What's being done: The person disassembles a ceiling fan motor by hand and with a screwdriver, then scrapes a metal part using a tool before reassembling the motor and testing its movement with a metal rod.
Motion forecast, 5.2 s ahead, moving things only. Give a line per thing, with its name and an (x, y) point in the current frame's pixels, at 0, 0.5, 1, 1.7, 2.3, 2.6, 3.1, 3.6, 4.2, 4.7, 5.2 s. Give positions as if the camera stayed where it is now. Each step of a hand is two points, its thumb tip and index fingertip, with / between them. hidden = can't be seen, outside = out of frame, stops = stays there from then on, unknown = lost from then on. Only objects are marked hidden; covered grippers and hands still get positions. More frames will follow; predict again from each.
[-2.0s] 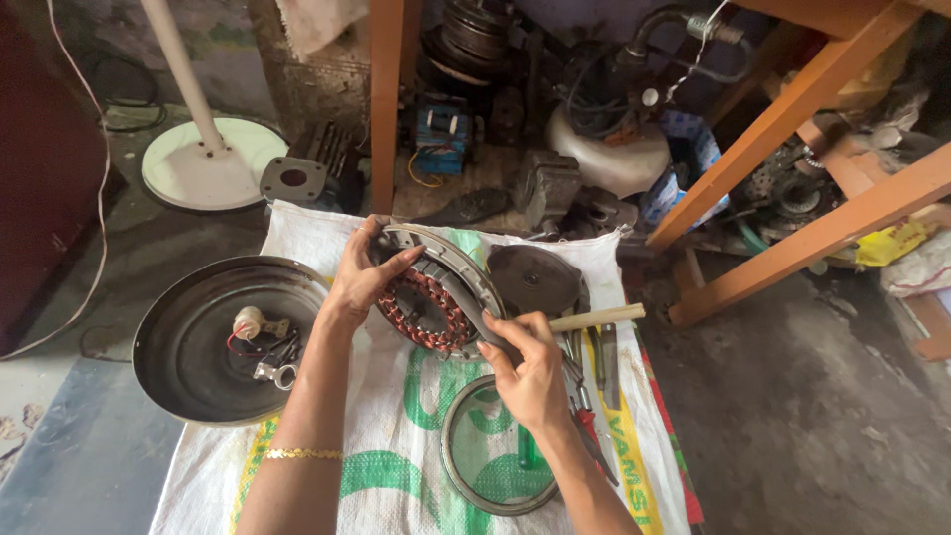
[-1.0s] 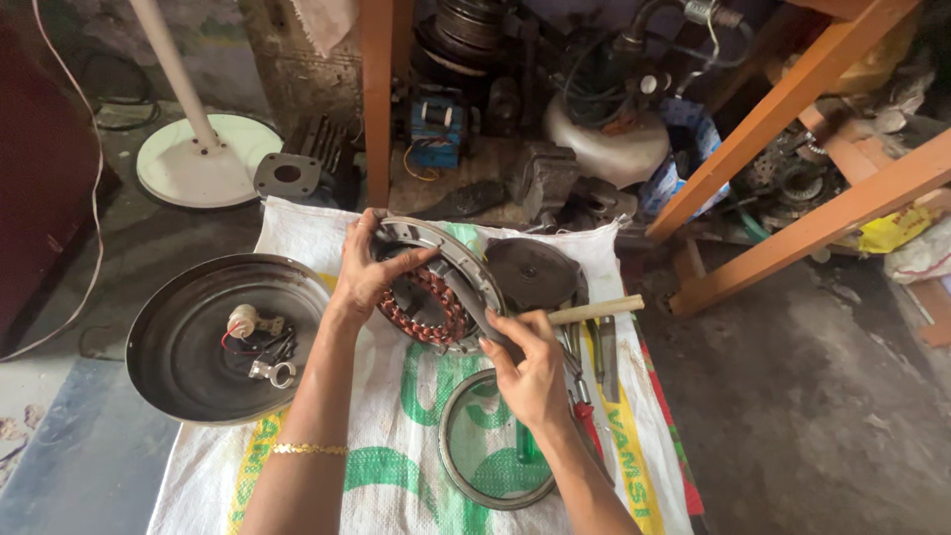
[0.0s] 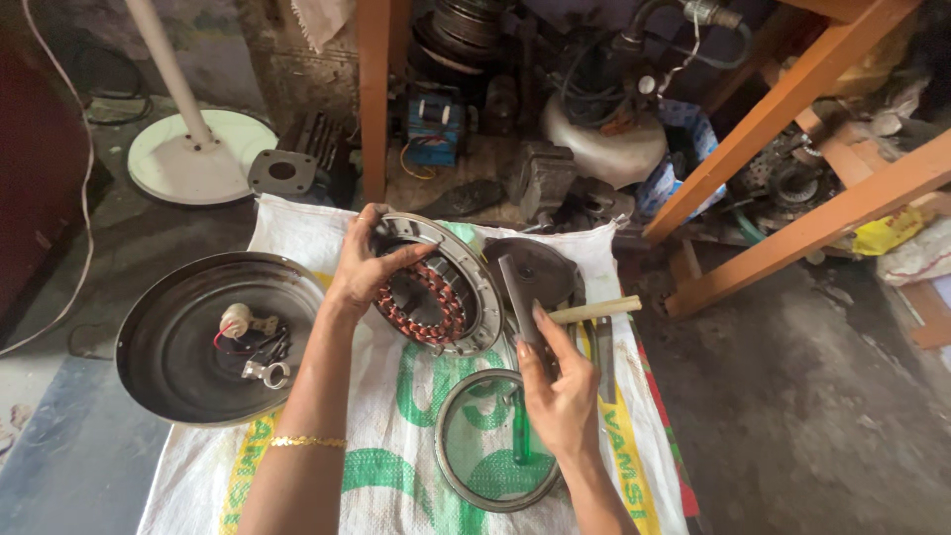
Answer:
long flat metal file: (547, 361) (507, 360) (507, 345) (514, 366) (508, 353) (505, 364) (510, 371) (505, 365) (497, 355) stops
right hand: (522, 344)/(535, 304) (488, 323)/(484, 303) (483, 319)/(476, 289) (496, 344)/(488, 322) (489, 332)/(477, 305) (483, 341)/(476, 317) (485, 348)/(484, 322) (486, 346)/(483, 315) (483, 335)/(473, 303) (482, 340)/(475, 306) (486, 329)/(477, 295)

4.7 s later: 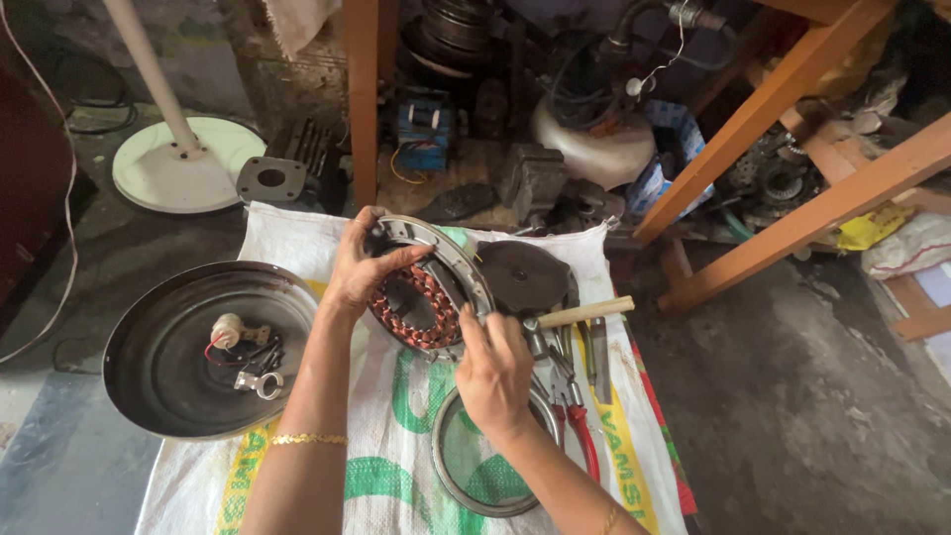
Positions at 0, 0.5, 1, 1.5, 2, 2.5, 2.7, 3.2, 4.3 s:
long flat metal file: (492, 355) (493, 350) (492, 352) (502, 363) (508, 368) (508, 365) (496, 344) stops
right hand: (476, 342)/(469, 309) (480, 331)/(470, 297) (476, 335)/(463, 303) (486, 339)/(475, 310) (494, 351)/(482, 319) (493, 349)/(481, 315) (477, 325)/(462, 292) stops

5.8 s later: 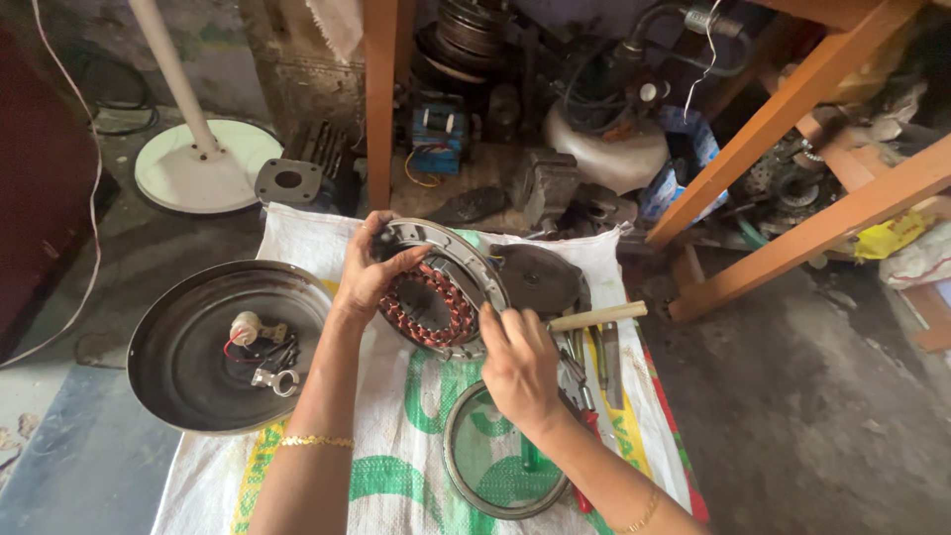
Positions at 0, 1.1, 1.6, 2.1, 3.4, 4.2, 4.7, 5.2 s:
long flat metal file: (519, 357) (516, 348) (523, 360) (525, 359) (522, 342) (517, 339) (556, 330) (537, 350)
right hand: (502, 340)/(486, 306) (493, 322)/(480, 297) (498, 329)/(489, 306) (511, 339)/(494, 303) (499, 332)/(481, 293) (491, 328)/(475, 292) (526, 309)/(519, 286) (505, 324)/(508, 305)

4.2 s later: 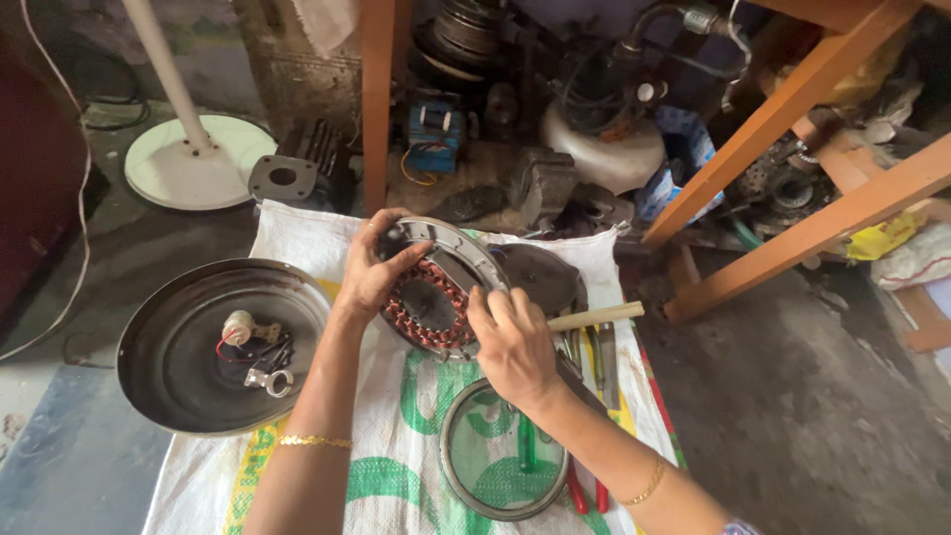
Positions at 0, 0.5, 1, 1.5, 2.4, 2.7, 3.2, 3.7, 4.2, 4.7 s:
long flat metal file: (517, 339) (558, 331) (537, 350) (522, 364) (515, 361) (514, 339) (525, 343) (537, 356) (537, 359) (523, 348)
right hand: (491, 327)/(475, 291) (527, 309)/(521, 285) (506, 323)/(509, 305) (501, 343)/(491, 312) (497, 341)/(483, 306) (492, 319)/(475, 287) (500, 324)/(482, 293) (517, 342)/(497, 302) (517, 344)/(499, 306) (496, 323)/(482, 296)

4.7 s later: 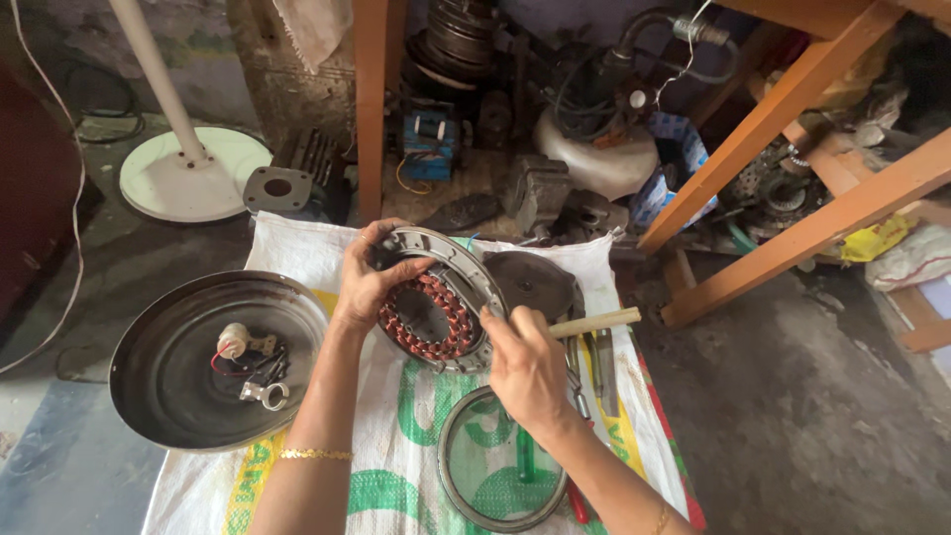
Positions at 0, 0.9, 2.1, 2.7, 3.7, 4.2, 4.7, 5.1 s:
fan motor housing with copper stator: (435, 299) (437, 298) (438, 295) (441, 299) (429, 318) (412, 301) (405, 302) (420, 304)
long flat metal file: (523, 358) (522, 346) (538, 364) (539, 359) (589, 358) (583, 346) (571, 355) (570, 354)
left hand: (428, 264)/(411, 230) (429, 264)/(415, 230) (415, 261)/(404, 229) (443, 271)/(397, 235) (444, 335)/(398, 266) (433, 297)/(386, 282) (439, 303)/(381, 270) (444, 329)/(380, 229)
right hand: (496, 334)/(482, 307) (502, 334)/(482, 297) (508, 335)/(499, 311) (516, 338)/(511, 295) (501, 316)/(489, 287) (487, 316)/(471, 288) (480, 308)/(470, 271) (489, 304)/(480, 273)

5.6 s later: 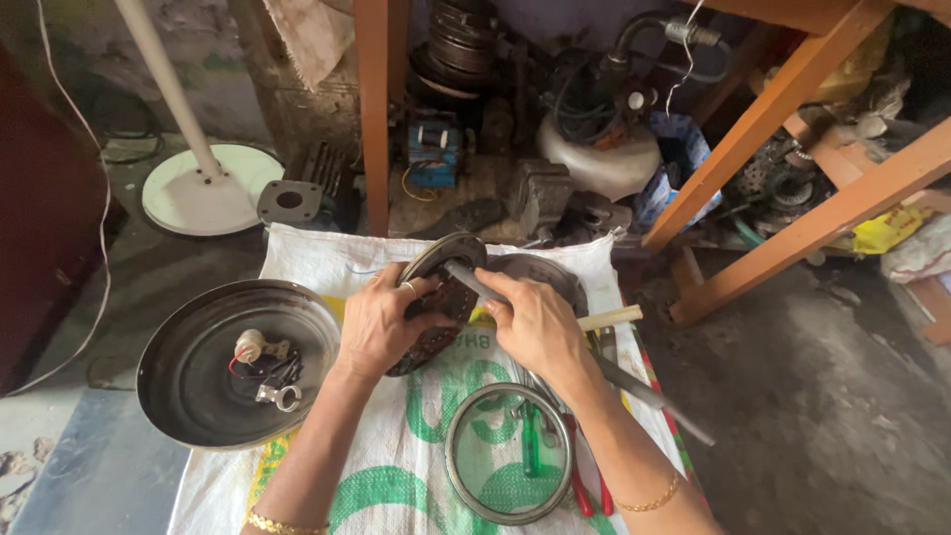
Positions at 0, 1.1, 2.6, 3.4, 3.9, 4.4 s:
long flat metal file: (574, 349) (582, 369) (580, 366) (582, 366) (587, 364) (552, 368)
right hand: (491, 303)/(481, 269) (506, 308)/(500, 281) (504, 306)/(499, 277) (506, 304)/(500, 275) (515, 310)/(512, 281) (547, 310)/(526, 301)

